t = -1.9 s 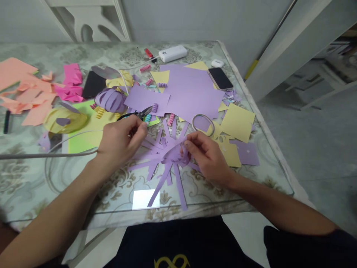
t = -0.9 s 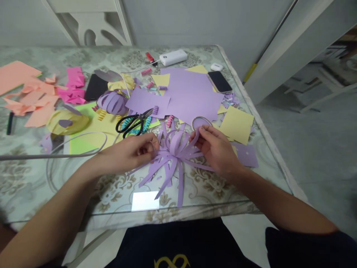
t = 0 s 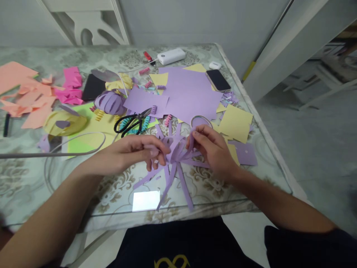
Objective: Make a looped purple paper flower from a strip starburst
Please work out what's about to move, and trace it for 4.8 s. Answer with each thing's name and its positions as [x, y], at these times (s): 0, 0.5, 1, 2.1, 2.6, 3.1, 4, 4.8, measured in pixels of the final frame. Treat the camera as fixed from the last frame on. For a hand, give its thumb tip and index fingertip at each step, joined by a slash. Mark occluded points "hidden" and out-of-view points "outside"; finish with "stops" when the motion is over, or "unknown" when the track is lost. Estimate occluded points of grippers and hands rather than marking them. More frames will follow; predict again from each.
purple paper strip starburst: [173, 156] [173, 159] [174, 162] [174, 164] stops
left hand: [160, 152]/[169, 156] [167, 153]/[165, 162] [172, 159]/[166, 166] [174, 159]/[170, 166] stops
right hand: [192, 131]/[193, 139] [180, 151]/[181, 152] [176, 157]/[174, 158] stops

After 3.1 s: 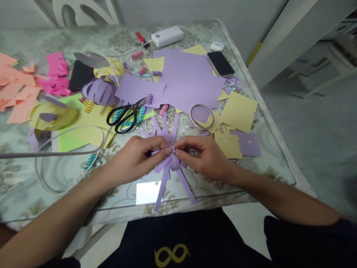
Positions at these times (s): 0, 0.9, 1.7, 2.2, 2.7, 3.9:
left hand: [172, 151]/[166, 160] [172, 150]/[166, 159] [171, 153]/[167, 158] [166, 150]/[163, 158] [154, 132]/[160, 128] [144, 120]/[140, 115]

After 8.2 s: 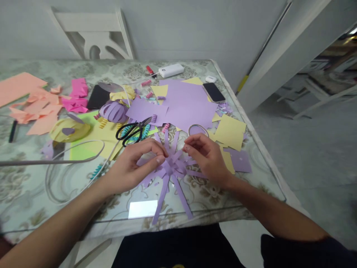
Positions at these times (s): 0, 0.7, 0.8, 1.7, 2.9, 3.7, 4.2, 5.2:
purple paper strip starburst: [170, 167] [164, 158] [163, 158] [165, 160] [158, 161] stops
black-handled scissors: [134, 130] [134, 130] [134, 130] [134, 130] [136, 128] [132, 114] [110, 100] [155, 148]
thin roll of tape: [198, 134] [198, 134] [198, 134] [198, 134] [201, 127] [183, 145] [182, 147] [185, 152]
left hand: [163, 157]/[163, 161] [156, 134]/[162, 138] [158, 124]/[169, 129] [165, 110]/[165, 120] [136, 133]/[130, 130] [125, 121]/[125, 112] [106, 113]/[104, 96] [150, 152]/[146, 147]
right hand: [184, 147]/[186, 144] [186, 142]/[183, 139] [186, 143]/[183, 139] [194, 133]/[190, 132] [196, 133]/[199, 113] [188, 144]/[186, 138] [186, 146]/[186, 142] [185, 143]/[183, 140]

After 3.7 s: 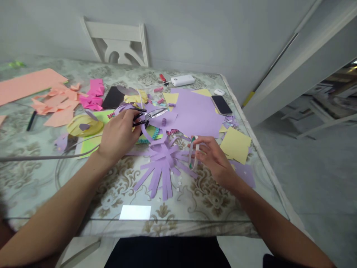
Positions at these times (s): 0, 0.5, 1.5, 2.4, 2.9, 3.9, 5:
black-handled scissors: [145, 117] [129, 103] [163, 152] [162, 155] [162, 155] [164, 156] [133, 110]
thin roll of tape: [193, 153] [192, 154] [194, 159] [187, 162] [186, 163] [188, 160] [207, 148]
left hand: [138, 123]/[139, 114] [123, 114]/[124, 98] [158, 155]/[154, 150] [158, 156]/[155, 156] [159, 157]/[155, 157] [158, 156]/[156, 155] [134, 118]/[131, 114]
right hand: [197, 152]/[195, 145] [195, 154]/[194, 149] [195, 151]/[192, 147] [189, 163]/[185, 149] [188, 164]/[184, 150] [188, 165]/[189, 160] [195, 153]/[195, 143]

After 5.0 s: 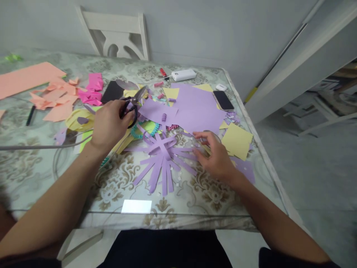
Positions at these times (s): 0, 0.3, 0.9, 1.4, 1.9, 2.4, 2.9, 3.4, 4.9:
purple paper strip starburst: [164, 154] [164, 154] [164, 154] [164, 154] [164, 154] [165, 156] [166, 158] [171, 157] [177, 159]
black-handled scissors: [132, 104] [142, 119] [143, 125] stops
left hand: [134, 113]/[130, 109] [141, 122]/[140, 118] [169, 140]/[169, 141] [173, 148]/[171, 151] [160, 139]/[152, 130] [169, 147]/[159, 123] [167, 147]/[165, 129] [169, 150]/[169, 149] [177, 160]/[175, 163]
right hand: [195, 149]/[195, 138] [186, 161]/[188, 151] [194, 167]/[176, 142] [192, 173]/[175, 144] [191, 155]/[187, 150] [190, 159]/[184, 154] [189, 172]/[182, 167] [181, 161]/[183, 159] [181, 162]/[176, 160]

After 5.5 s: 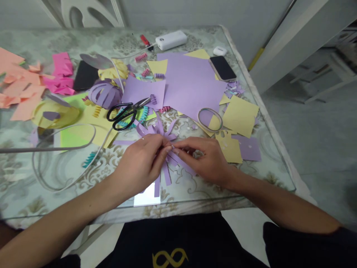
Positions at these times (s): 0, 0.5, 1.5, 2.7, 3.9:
right hand: [175, 150]/[170, 148] [175, 151]/[170, 149] [179, 147]/[178, 150] [175, 153]/[174, 154] [176, 149]/[174, 151]

